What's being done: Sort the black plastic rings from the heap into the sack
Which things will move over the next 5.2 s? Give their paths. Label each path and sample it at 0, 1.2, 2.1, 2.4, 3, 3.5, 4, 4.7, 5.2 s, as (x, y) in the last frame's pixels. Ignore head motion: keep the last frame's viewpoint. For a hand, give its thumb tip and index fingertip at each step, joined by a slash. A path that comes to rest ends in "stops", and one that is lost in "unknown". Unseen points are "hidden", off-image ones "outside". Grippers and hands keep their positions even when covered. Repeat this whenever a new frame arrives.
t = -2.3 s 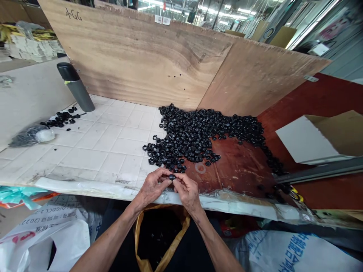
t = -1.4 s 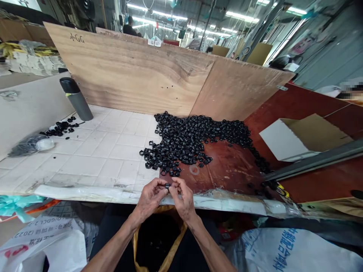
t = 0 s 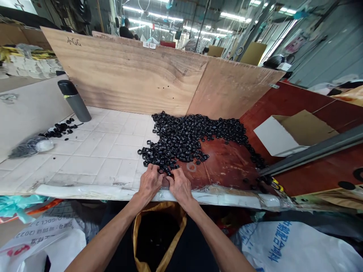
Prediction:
black plastic ring: hidden (167, 175) (166, 176) (167, 178) (168, 177) (166, 175) (162, 192) hidden hidden
left hand: (161, 174)/(160, 171) (167, 177)/(167, 173) (167, 178)/(167, 176) (167, 179)/(168, 177) (167, 179)/(168, 177) (166, 177)/(166, 175) (157, 198)/(163, 194) (157, 174)/(154, 179) (157, 177)/(156, 172)
right hand: (170, 177)/(169, 173) (170, 178)/(167, 174) (170, 178)/(168, 174) (171, 176)/(170, 171) (172, 175)/(169, 182) (169, 179)/(169, 181) (162, 194)/(162, 194) (167, 176)/(165, 176) (168, 178)/(167, 176)

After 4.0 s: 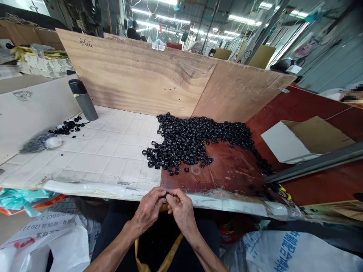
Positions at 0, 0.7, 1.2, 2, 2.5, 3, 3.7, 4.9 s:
left hand: (162, 199)/(167, 195) (162, 175)/(159, 180) (161, 178)/(161, 173) (166, 182)/(165, 178) (165, 181)/(167, 176) (165, 181)/(168, 178) (165, 180)/(166, 177) (151, 173)/(147, 164)
right hand: (167, 195)/(166, 196) (171, 177)/(169, 177) (173, 179)/(172, 178) (170, 180)/(167, 176) (169, 179)/(167, 177) (168, 178)/(165, 178) (170, 177)/(166, 179) (177, 179)/(178, 178)

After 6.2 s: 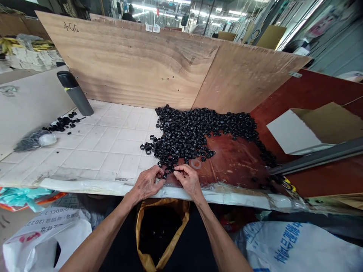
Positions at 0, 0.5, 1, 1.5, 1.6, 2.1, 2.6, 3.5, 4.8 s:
black plastic ring: hidden hidden (176, 170) (171, 173) (170, 174) (169, 174) hidden hidden hidden
left hand: (163, 179)/(163, 175) (162, 171)/(162, 171) (163, 180)/(164, 174) (164, 177)/(165, 172) (165, 177)/(166, 172) (163, 178)/(164, 172) stops
right hand: (176, 172)/(174, 171) (174, 174)/(174, 171) (175, 173)/(174, 169) (172, 177)/(171, 173) (171, 176)/(170, 173) (168, 178)/(165, 172) (168, 177)/(170, 178) (165, 174)/(162, 173) (165, 174)/(165, 177)

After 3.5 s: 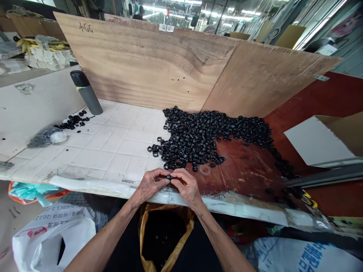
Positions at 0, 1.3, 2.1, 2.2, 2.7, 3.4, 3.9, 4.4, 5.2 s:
black plastic ring: (169, 178) (170, 177) (167, 205) (167, 207) (164, 219) hidden hidden hidden hidden
left hand: (170, 181)/(170, 176) (170, 181)/(171, 177) (165, 209)/(169, 205) (165, 213)/(168, 209) (166, 223)/(168, 217) (164, 232)/(173, 230) (172, 178)/(175, 175) (173, 179)/(176, 178) (177, 181)/(179, 175)
right hand: (173, 179)/(170, 177) (173, 179)/(172, 181) (171, 200)/(168, 208) (168, 208)/(166, 208) (169, 217)/(166, 220) (170, 217)/(173, 227) (181, 177)/(178, 174) (180, 179)/(182, 180) (180, 180)/(180, 177)

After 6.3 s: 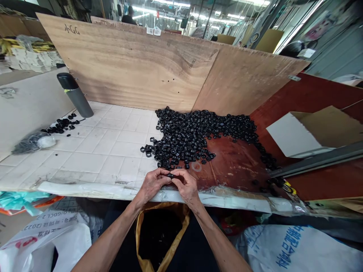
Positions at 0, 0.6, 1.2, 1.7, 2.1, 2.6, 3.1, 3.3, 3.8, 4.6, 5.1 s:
black plastic ring: (171, 176) (170, 175) (169, 175) (167, 192) hidden hidden hidden hidden hidden hidden hidden
left hand: (171, 179)/(170, 174) (170, 178)/(170, 175) (170, 178)/(169, 174) (164, 198)/(169, 195) (170, 171)/(170, 166) (161, 166)/(162, 168) (164, 172)/(163, 170) (171, 175)/(173, 171) (169, 168)/(166, 164) (174, 175)/(169, 169) (173, 176)/(172, 170)
right hand: (174, 177)/(173, 175) (173, 176)/(171, 172) (173, 177)/(172, 181) (169, 191)/(169, 198) (184, 169)/(185, 162) (179, 166)/(177, 169) (177, 168)/(176, 172) (179, 168)/(177, 169) (178, 171)/(179, 171) (177, 176)/(174, 171) (179, 173)/(178, 171)

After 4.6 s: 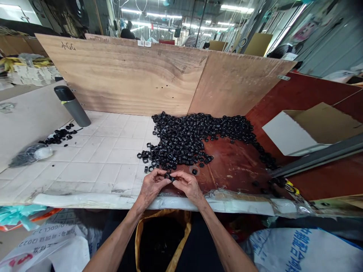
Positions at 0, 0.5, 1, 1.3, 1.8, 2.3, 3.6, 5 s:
black plastic ring: (168, 177) (170, 178) (172, 178) (172, 178) (169, 194) (163, 205) (163, 219) hidden
left hand: (171, 180)/(166, 175) (170, 182)/(169, 175) (171, 182)/(172, 177) (170, 183)/(172, 177) (165, 199)/(170, 192) (160, 213)/(163, 204) (160, 223)/(163, 215) (147, 174)/(152, 170)
right hand: (174, 182)/(171, 176) (175, 179)/(175, 176) (172, 179)/(173, 179) (172, 179)/(175, 183) (171, 196)/(169, 193) (167, 209)/(165, 214) (165, 222)/(164, 218) (168, 176)/(170, 175)

